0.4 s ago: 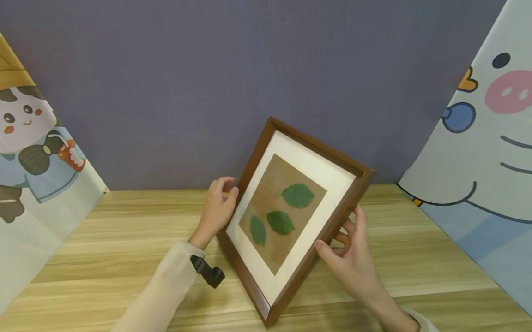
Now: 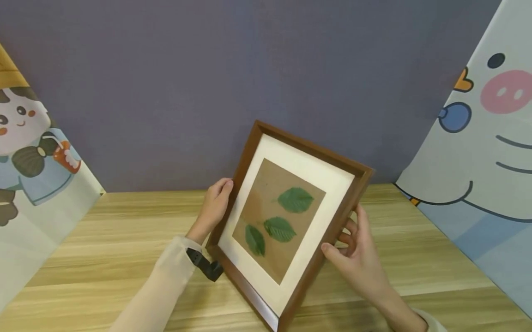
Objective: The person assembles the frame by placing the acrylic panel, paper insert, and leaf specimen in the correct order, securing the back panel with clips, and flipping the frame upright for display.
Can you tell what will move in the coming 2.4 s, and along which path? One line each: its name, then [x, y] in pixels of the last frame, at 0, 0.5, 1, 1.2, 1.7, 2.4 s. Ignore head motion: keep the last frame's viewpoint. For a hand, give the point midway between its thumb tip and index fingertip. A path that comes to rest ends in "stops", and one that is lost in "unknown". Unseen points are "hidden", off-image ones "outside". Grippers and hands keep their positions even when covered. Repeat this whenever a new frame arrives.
wooden picture frame with green leaves: [281, 219] [277, 217] [271, 212] [269, 210] [263, 205] hidden
left hand: [233, 182] [226, 186] [215, 192] [211, 195] [206, 199] unknown
right hand: [337, 218] [340, 205] [333, 192] [330, 187] [320, 179] unknown

